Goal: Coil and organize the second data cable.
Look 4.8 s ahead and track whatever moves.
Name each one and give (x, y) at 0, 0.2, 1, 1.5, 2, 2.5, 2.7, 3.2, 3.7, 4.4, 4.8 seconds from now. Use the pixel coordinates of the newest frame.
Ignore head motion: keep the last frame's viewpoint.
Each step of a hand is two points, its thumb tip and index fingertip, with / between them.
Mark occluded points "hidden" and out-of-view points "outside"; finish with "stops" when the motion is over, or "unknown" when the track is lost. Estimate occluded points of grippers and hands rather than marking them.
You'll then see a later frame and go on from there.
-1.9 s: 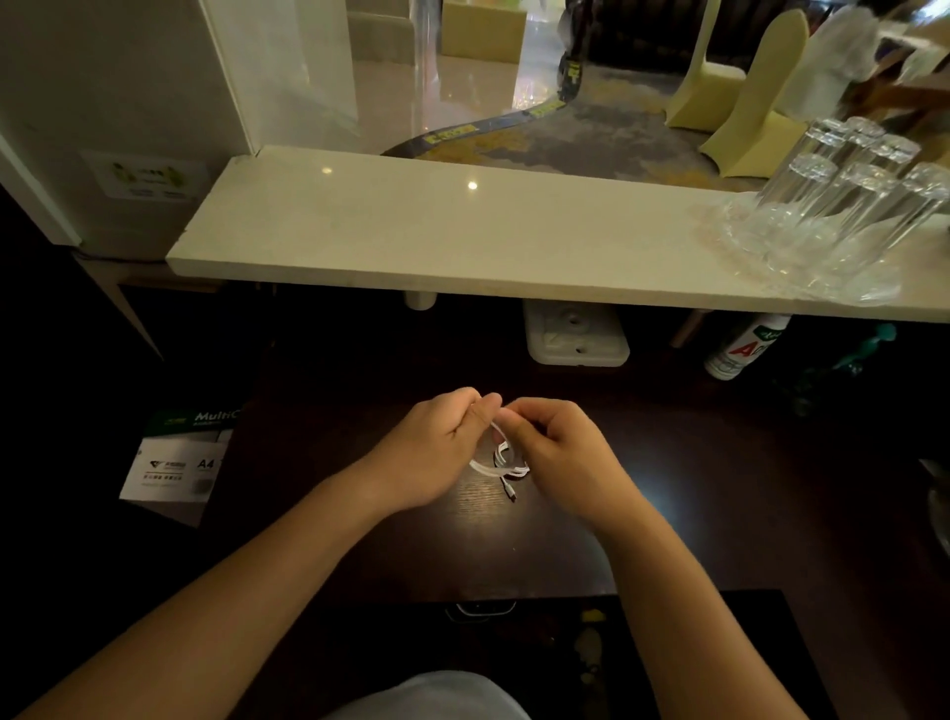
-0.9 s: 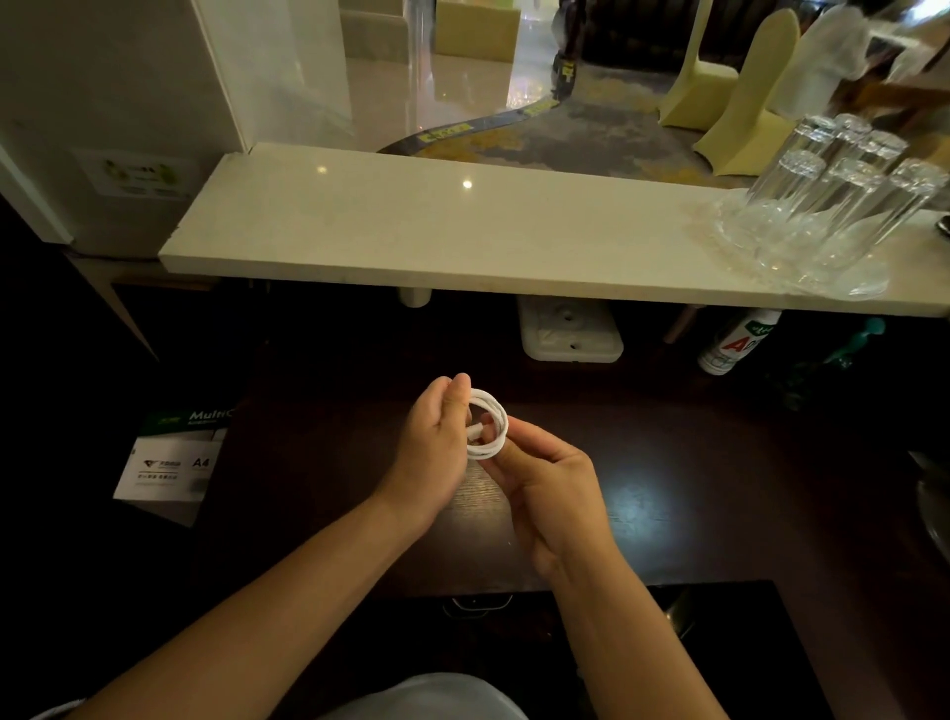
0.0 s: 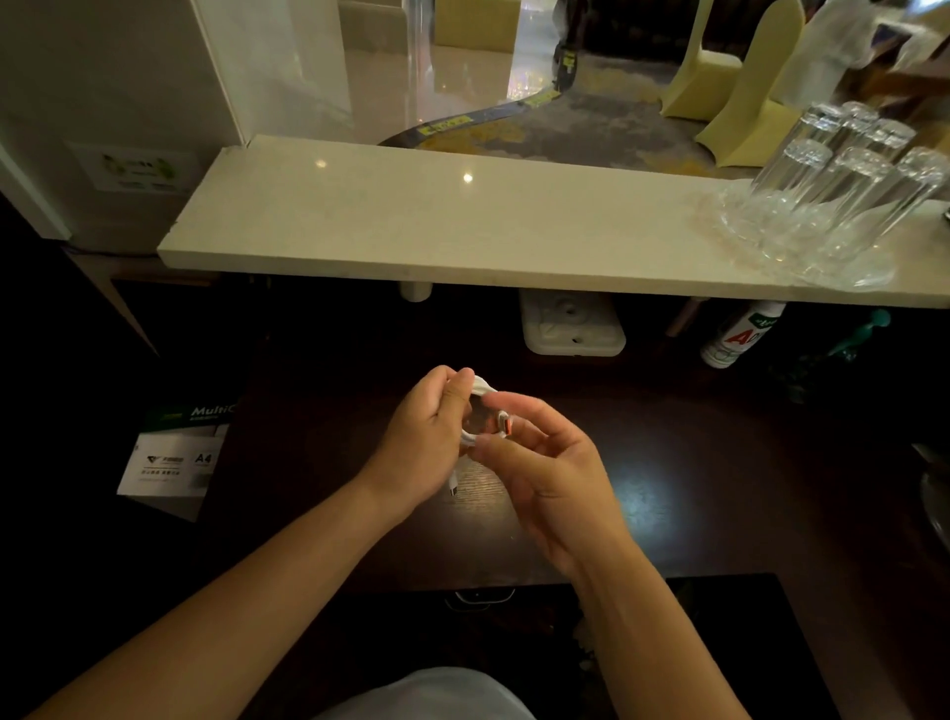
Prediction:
white coiled data cable: (479, 408) (488, 405) (474, 410) (488, 437) (491, 416) (473, 426) (482, 422) (462, 421) (493, 444) (503, 493) (527, 497)
left hand: (466, 366)/(482, 397) (470, 365)/(484, 395) (475, 374)/(457, 390) (485, 436)/(503, 387) (480, 403)/(486, 391) (472, 416)/(465, 402) (478, 420)/(471, 407) (454, 426)/(466, 415) (488, 439)/(494, 425) (518, 457)/(525, 473) (544, 473)/(548, 479)
right hand: (480, 446)/(476, 403) (512, 406)/(502, 391) (504, 428)/(492, 422) (483, 436)/(480, 453) (510, 408)/(489, 412) (499, 417)/(511, 459) (472, 436)/(471, 492) (507, 469)/(499, 494) (523, 506)/(495, 447) (503, 467)/(491, 483) (538, 449)/(531, 470)

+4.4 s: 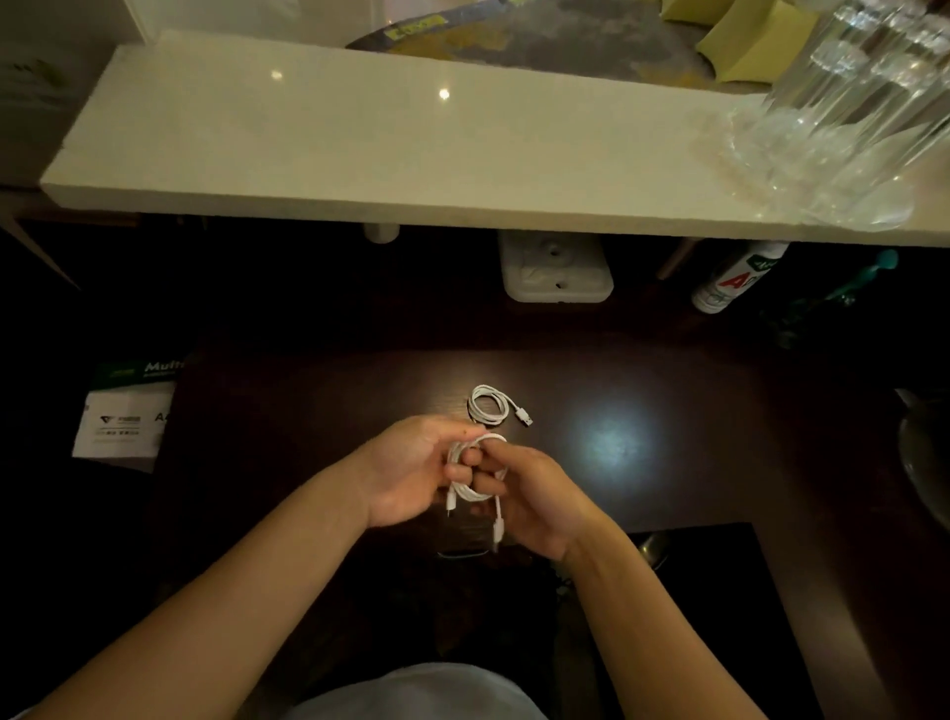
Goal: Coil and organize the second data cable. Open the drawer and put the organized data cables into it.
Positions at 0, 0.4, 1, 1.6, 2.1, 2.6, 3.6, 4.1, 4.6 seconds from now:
white coiled data cable: (477, 468) (504, 466) (518, 419) (453, 441) (443, 438) stops
dark wooden drawer: (463, 554) (463, 554) (463, 554) (463, 554) (463, 554) (463, 554) (457, 548) (455, 568) (461, 626)
left hand: (492, 432)/(500, 451) (522, 444)/(526, 448) (517, 405)/(522, 393) (441, 437)/(440, 433) (425, 449)/(417, 441) (490, 523)/(493, 519) (458, 591)/(467, 539) (455, 631)/(455, 620) outside
right hand: (476, 440)/(461, 461) (516, 416)/(508, 439) (525, 397)/(513, 404) (484, 421)/(470, 423) (514, 431)/(502, 429) (596, 556)/(589, 563) (487, 588)/(472, 541) (481, 644)/(470, 626) outside

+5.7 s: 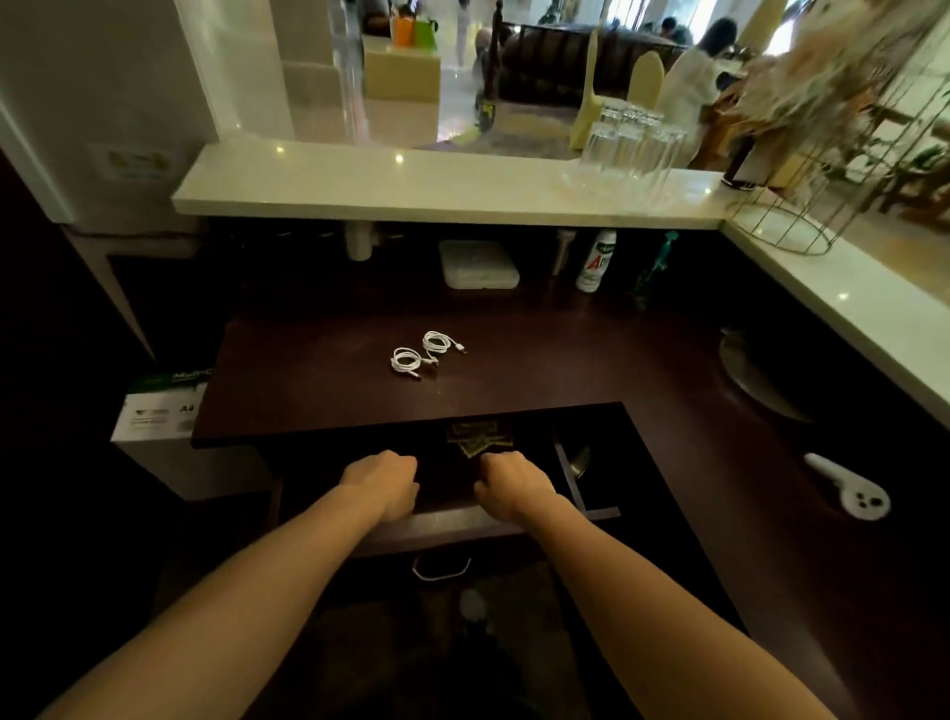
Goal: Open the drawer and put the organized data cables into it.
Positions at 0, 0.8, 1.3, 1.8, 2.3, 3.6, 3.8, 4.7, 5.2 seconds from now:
white coiled data cable: (407, 361) (407, 361) (407, 361) (407, 361) (410, 357) (414, 368) (416, 393) (416, 502) (416, 501)
white coiled data cable: (438, 343) (438, 343) (437, 342) (451, 329) (411, 342) (416, 356) (416, 382) (414, 496) (415, 496)
left hand: (418, 480)/(406, 478) (414, 349)/(411, 357) (429, 334)/(419, 338) (443, 321)/(441, 320) (405, 341)/(404, 339) (413, 350)/(417, 348) (415, 379)/(415, 380) (409, 496)/(402, 490) (405, 499)/(393, 499)
right hand: (478, 482)/(487, 484) (459, 331)/(458, 334) (443, 334)/(444, 334) (458, 323)/(459, 323) (412, 337)/(414, 338) (416, 358)/(406, 356) (418, 381)/(408, 381) (420, 497)/(417, 499) (430, 495)/(429, 497)

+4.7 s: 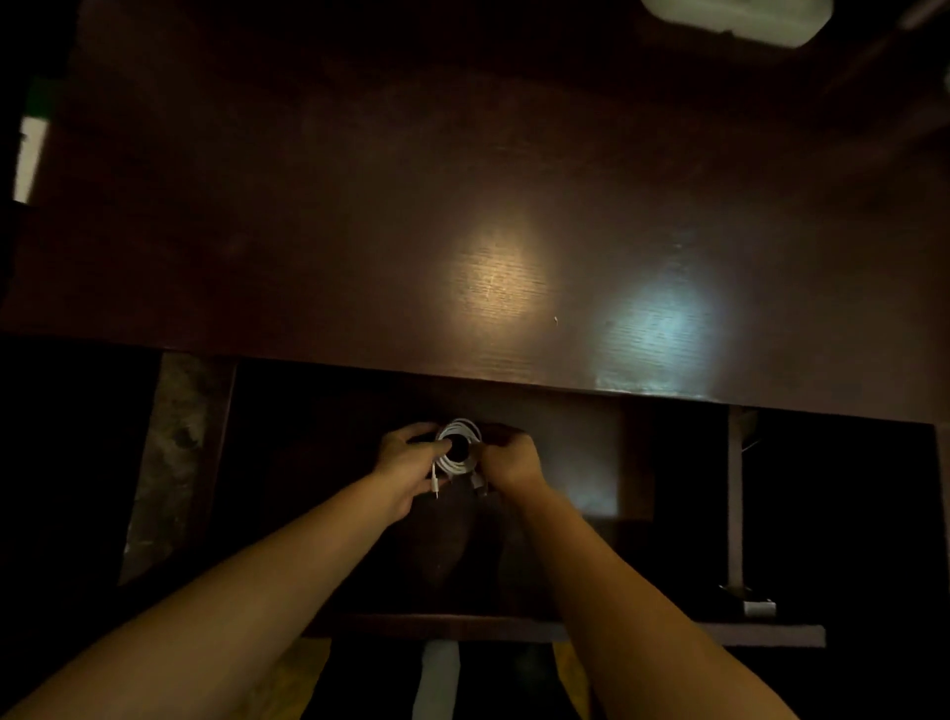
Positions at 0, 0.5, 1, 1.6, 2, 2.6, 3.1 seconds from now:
dark wooden drawer: (472, 512) (472, 512) (472, 512) (474, 497) (474, 466) (484, 405) (490, 384)
left hand: (450, 446)/(441, 427) (444, 447)/(425, 430) (426, 528)/(431, 542) (447, 674)/(461, 610) (454, 626)/(466, 606) (470, 507)/(475, 504) (480, 399)/(492, 391)
right hand: (467, 454)/(462, 447) (484, 454)/(481, 444) (524, 550)/(523, 554) (490, 676)/(481, 617) (487, 622)/(480, 618) (500, 519)/(490, 508) (512, 425)/(499, 408)

